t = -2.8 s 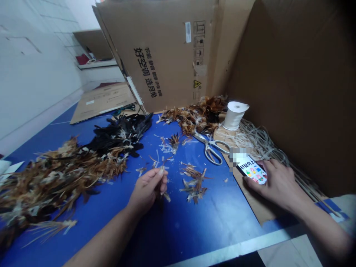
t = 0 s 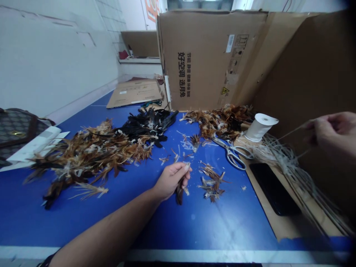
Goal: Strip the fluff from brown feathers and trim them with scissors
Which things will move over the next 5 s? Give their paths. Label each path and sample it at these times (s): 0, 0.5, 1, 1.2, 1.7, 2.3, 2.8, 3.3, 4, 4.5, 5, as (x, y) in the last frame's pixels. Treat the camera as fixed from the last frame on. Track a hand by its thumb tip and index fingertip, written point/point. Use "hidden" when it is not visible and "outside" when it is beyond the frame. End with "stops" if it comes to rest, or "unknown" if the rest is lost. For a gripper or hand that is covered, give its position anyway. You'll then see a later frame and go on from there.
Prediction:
small bunch of brown feathers: (181, 185) (180, 186) (179, 185) (179, 184) (180, 184) (177, 182) (179, 185) (170, 173) (184, 191) (187, 204) (182, 189)
piece of white string: hidden hidden hidden (241, 164) (213, 158) (193, 164) (195, 169) (205, 159) (196, 172) (197, 184) (192, 174)
left hand: (191, 166)/(191, 171) (190, 167)/(190, 171) (188, 164)/(189, 169) (187, 163)/(189, 169) (188, 165)/(192, 170) (181, 163)/(185, 169) (186, 165)/(188, 170) (172, 152)/(175, 157) (192, 167)/(192, 175) (203, 186)/(196, 195) (191, 167)/(189, 178)

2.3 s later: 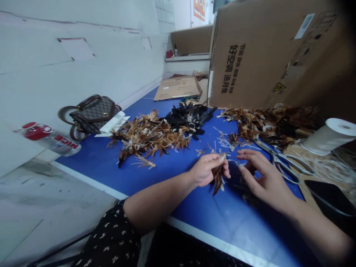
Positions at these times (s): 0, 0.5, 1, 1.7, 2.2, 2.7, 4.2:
small bunch of brown feathers: (218, 175) (220, 178) (212, 165) (222, 186) (225, 200) (220, 184) (227, 176)
piece of white string: (238, 162) (237, 168) (249, 161) (237, 171) (239, 183) (232, 172) (231, 175)
left hand: (226, 158)/(226, 165) (232, 161)/(229, 167) (218, 146)/(216, 152) (235, 165)/(232, 173) (245, 187)/(235, 194) (231, 166)/(227, 176) (232, 169)/(233, 171)
right hand: (240, 167)/(236, 159) (245, 169)/(245, 174) (258, 164)/(258, 164) (244, 175)/(242, 174) (243, 178)/(237, 178) (236, 182)/(233, 181) (234, 182)/(234, 188)

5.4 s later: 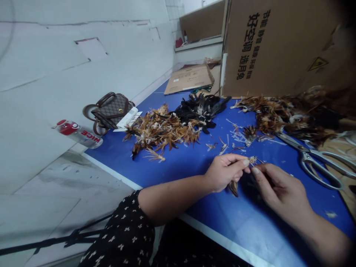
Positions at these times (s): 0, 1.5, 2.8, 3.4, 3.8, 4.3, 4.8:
small bunch of brown feathers: (237, 178) (245, 184) (251, 191) (248, 198) (251, 210) (250, 200) (248, 195)
piece of white string: (251, 165) (249, 169) (247, 172) (255, 176) (255, 186) (247, 172) (244, 169)
left hand: (253, 162)/(251, 166) (256, 172)/(247, 168) (254, 173)/(248, 172) (261, 185)/(244, 174) (273, 206)/(257, 193) (262, 185)/(250, 177) (257, 183)/(245, 174)
right hand: (252, 173)/(252, 177) (252, 170)/(248, 170) (248, 175)/(248, 176) (265, 173)/(261, 175) (255, 177)/(248, 175) (256, 177)/(254, 178) (256, 179)/(252, 181)

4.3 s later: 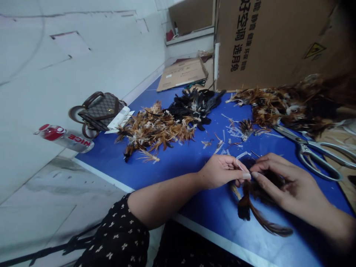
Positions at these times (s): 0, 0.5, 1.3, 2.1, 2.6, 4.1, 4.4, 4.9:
small bunch of brown feathers: (248, 199) (245, 194) (233, 184) (237, 187) (236, 183) (237, 196) (238, 197) (241, 193)
piece of white string: (244, 169) (241, 167) (241, 165) (241, 165) (245, 164) (243, 173) (247, 176) (247, 170)
left hand: (260, 183)/(247, 174) (255, 181)/(242, 171) (245, 169)/(241, 172) (249, 169)/(239, 171) (248, 164)/(237, 165) (244, 178)/(244, 174) (250, 178)/(247, 176) (247, 173)/(241, 170)
right hand: (254, 174)/(251, 175) (253, 177)/(250, 179) (249, 170)/(249, 169) (253, 170)/(248, 168) (250, 170)/(254, 172) (247, 179)/(243, 179) (249, 176)/(240, 163) (250, 177)/(246, 171)

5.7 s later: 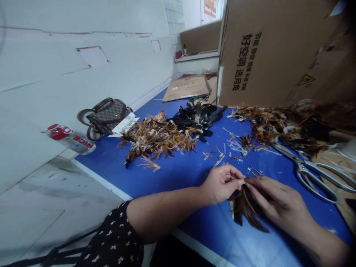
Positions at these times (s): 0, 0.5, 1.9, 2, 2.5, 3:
small bunch of brown feathers: (244, 202) (250, 196) (231, 189) (232, 191) (235, 194) (237, 198)
silver scissors: (301, 164) (301, 164) (269, 167) (267, 167) (263, 171) (259, 172)
piece of white string: (244, 182) (248, 180) (242, 173) (243, 175) (247, 181) (245, 182)
left hand: (252, 184)/(241, 179) (253, 182)/(248, 181) (243, 170)/(239, 169) (246, 174)/(241, 173) (242, 181)/(246, 182) (243, 189)/(243, 196)

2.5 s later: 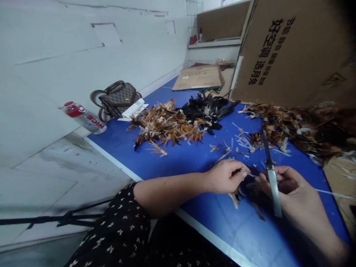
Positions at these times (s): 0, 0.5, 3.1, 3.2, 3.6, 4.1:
small bunch of brown feathers: (239, 187) (240, 190) (233, 168) (233, 168) (222, 154) hidden
silver scissors: (270, 168) (267, 169) hidden (256, 179) (277, 173) (301, 167)
piece of white string: (253, 176) (251, 176) (326, 191) (326, 191) hidden hidden
left hand: (248, 175)/(252, 177) (248, 182)/(247, 189) (243, 155)/(234, 162) (242, 155)/(236, 161) (228, 138)/(230, 143) (183, 128)/(186, 126)

